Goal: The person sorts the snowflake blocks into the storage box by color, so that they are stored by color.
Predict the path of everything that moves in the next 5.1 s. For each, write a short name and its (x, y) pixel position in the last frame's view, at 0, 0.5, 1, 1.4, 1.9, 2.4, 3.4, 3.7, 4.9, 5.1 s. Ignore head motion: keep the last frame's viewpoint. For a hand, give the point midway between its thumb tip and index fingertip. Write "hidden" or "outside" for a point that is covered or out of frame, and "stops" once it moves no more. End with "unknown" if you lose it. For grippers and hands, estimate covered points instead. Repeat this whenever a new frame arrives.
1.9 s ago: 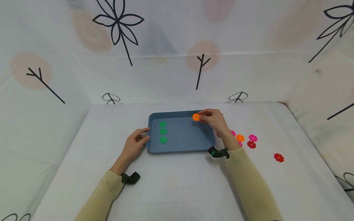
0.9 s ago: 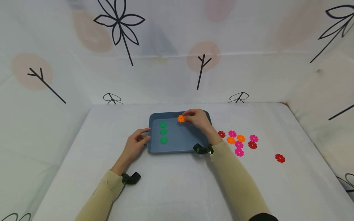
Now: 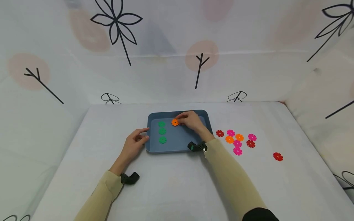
right hand: (182, 120) (181, 120) (181, 121) (182, 120) (180, 120) (189, 117) (237, 130) (244, 135) (248, 136) (249, 137)

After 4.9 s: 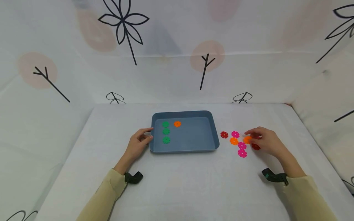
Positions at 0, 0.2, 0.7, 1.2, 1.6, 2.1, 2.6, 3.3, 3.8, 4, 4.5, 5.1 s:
orange snowflake block: (247, 140) (249, 140) (245, 135) (231, 128) (218, 124) (202, 122) (190, 123) (181, 128) (181, 129) (180, 129) (180, 130) (178, 131)
right hand: (253, 138) (254, 139) (252, 134) (238, 127) (225, 123) (208, 120) (196, 121) (187, 126) stops

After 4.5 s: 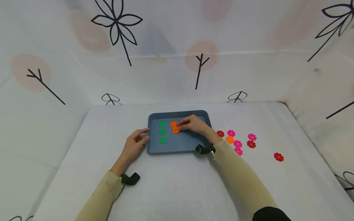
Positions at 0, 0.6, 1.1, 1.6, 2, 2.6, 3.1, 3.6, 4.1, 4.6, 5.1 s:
right hand: (183, 127) (182, 128) (188, 120) (214, 116) (233, 128) (236, 140) (234, 141) (235, 140) (237, 139) (239, 139) (242, 140)

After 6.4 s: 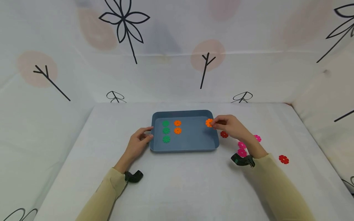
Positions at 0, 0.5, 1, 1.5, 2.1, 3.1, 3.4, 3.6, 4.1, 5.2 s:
orange snowflake block: (210, 123) (191, 123) (183, 130) (181, 136) (180, 136) (178, 139) stops
right hand: (218, 126) (198, 125) (190, 130) (188, 136) (187, 135) (186, 135) (193, 128) (204, 120) (242, 120) (288, 156)

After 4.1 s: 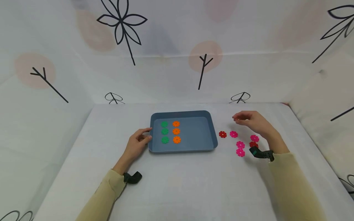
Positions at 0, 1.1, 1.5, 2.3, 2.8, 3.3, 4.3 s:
red snowflake block: (281, 158) (281, 158) (279, 155) (280, 155) (280, 152) (272, 141) (231, 127)
right hand: (240, 120) (285, 156) (285, 155) (285, 155) (286, 150) (281, 138) (239, 127)

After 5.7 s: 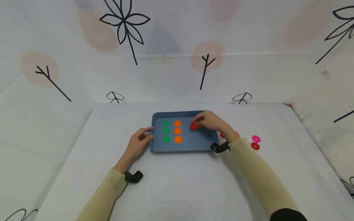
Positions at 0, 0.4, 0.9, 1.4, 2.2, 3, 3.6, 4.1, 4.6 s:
red snowflake block: (194, 126) (188, 125) stops
right hand: (199, 124) (193, 123) (193, 122) (193, 121) (195, 118) (207, 110) (227, 125) (230, 133) (230, 134)

